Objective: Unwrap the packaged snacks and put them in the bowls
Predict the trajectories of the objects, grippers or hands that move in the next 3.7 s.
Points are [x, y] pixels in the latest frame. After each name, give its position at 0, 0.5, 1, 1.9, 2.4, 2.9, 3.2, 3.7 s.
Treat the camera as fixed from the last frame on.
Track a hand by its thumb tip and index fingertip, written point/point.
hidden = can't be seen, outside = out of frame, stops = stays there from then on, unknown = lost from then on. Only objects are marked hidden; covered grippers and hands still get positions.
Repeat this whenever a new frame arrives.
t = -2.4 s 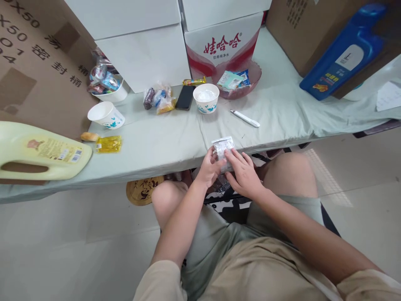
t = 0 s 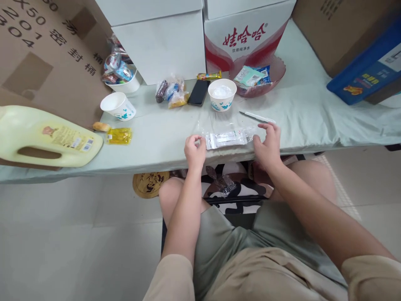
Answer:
clear plastic wrap: [227, 134] [226, 135] [223, 146] [225, 146] [226, 143] [232, 136] [233, 132] [228, 134]
left hand: [204, 138]/[202, 139] [209, 136]/[203, 132] [198, 129]/[196, 137] [203, 134]/[200, 133] [201, 134]/[197, 130] [198, 137]/[194, 129] [201, 137]/[194, 130] [197, 133]/[197, 135]
right hand: [255, 136]/[252, 128] [245, 138]/[242, 140] [242, 152]/[237, 146] [241, 142]/[239, 142] [250, 136]/[246, 133] [268, 114]/[267, 117] [263, 122]/[267, 108] [249, 129]/[240, 122]

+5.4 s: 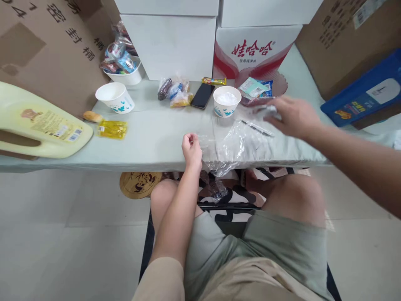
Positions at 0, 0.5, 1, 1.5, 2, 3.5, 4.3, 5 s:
bunch of white snack sachets: [266, 112] [261, 83] stops
clear plastic wrap: hidden [226, 146] [241, 145] [230, 152] [234, 153] [235, 164] [234, 197] [233, 181]
right hand: [262, 116]/[263, 109] [242, 148]/[239, 135] [248, 168]/[245, 159] [261, 174]/[257, 174] [270, 155]/[265, 162] [260, 171]/[265, 161] [250, 180]/[248, 163] [241, 169]/[238, 170]

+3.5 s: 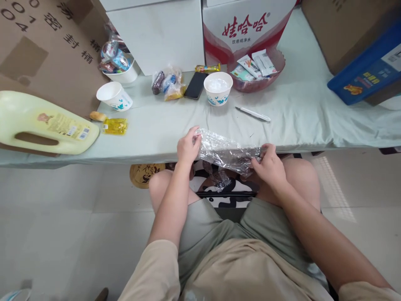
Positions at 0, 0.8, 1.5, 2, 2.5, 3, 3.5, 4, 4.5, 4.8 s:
clear plastic wrap: [228, 153] [224, 183] [223, 169] [222, 164] [228, 164] [228, 165] [228, 152] [231, 150] [230, 157] [231, 157]
left hand: [201, 138]/[199, 128] [216, 151]/[212, 138] [213, 145]/[207, 136] [219, 145]/[216, 145] [219, 152]/[218, 148] [216, 155]/[220, 151] [223, 152]/[218, 147] [226, 150]/[221, 150] [217, 149]/[215, 148] [221, 157]/[218, 148]
right hand: [253, 159]/[259, 148] [240, 167]/[240, 151] [230, 157]/[230, 158] [229, 158]/[231, 161] [241, 153]/[239, 152] [235, 158]/[240, 142] [239, 155]/[238, 156] [239, 154]/[240, 153] [247, 152]/[241, 152] [240, 153]/[241, 144]

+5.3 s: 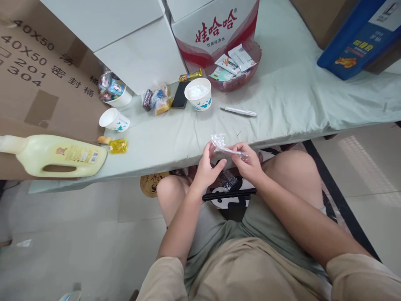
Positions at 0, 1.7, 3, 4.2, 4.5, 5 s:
yellow snack packet: [164, 106] hidden [195, 135] [212, 127] stops
clear plastic wrap: [162, 103] hidden [192, 134] [209, 125] stops
left hand: [224, 159]/[213, 143] [206, 102]/[206, 99] [187, 143]/[188, 134] [210, 135]/[210, 127] stops
right hand: [230, 153]/[232, 156] [219, 146]/[218, 149] [220, 160]/[219, 162] [244, 132]/[239, 128] stops

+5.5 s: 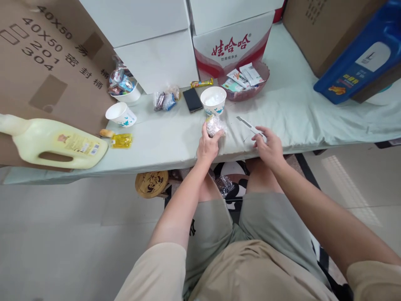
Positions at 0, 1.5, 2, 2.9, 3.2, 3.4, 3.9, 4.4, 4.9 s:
white utility knife: [253, 129] [265, 112] stops
yellow snack packet: [216, 129] [229, 132] [231, 132] [232, 130] [230, 132] [227, 132] [246, 126] [242, 84] [231, 84]
clear plastic wrap: [215, 126] [221, 131] [222, 132] [224, 133] [228, 131] [229, 133] [231, 134] [240, 140] [237, 137]
left hand: [217, 138]/[220, 130] [199, 128]/[203, 131] [197, 128]/[200, 129] [203, 134]/[205, 133] [205, 138]/[204, 130] stops
right hand: [255, 134]/[253, 127] [241, 132]/[237, 122] [251, 131]/[244, 121] [244, 137]/[240, 138] [241, 125]/[238, 124] [235, 133]/[228, 127] [243, 132]/[240, 121] [242, 90]/[246, 77] [260, 158]/[252, 148]

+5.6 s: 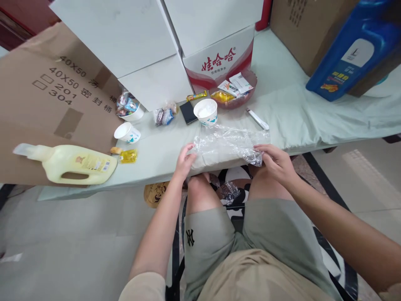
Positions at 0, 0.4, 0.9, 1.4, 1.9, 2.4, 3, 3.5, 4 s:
clear plastic wrap: [227, 147] [228, 143] [224, 152] [230, 154] [227, 161] [216, 159] [228, 165] [227, 169] [222, 174]
left hand: [197, 153]/[194, 147] [199, 145]/[198, 147] [198, 153]/[196, 158] [201, 156]/[196, 149] [202, 159]/[202, 150] [178, 131]/[185, 132] [213, 163]/[216, 161] [216, 169]/[219, 164] [212, 177]/[215, 170]
right hand: [262, 153]/[252, 152] [260, 160]/[260, 142] [253, 143]/[252, 147] [259, 150]/[265, 144] [251, 169]/[254, 143] [223, 164]/[224, 163] [235, 165]/[232, 163] [246, 167]/[246, 161] [235, 175]/[237, 173]

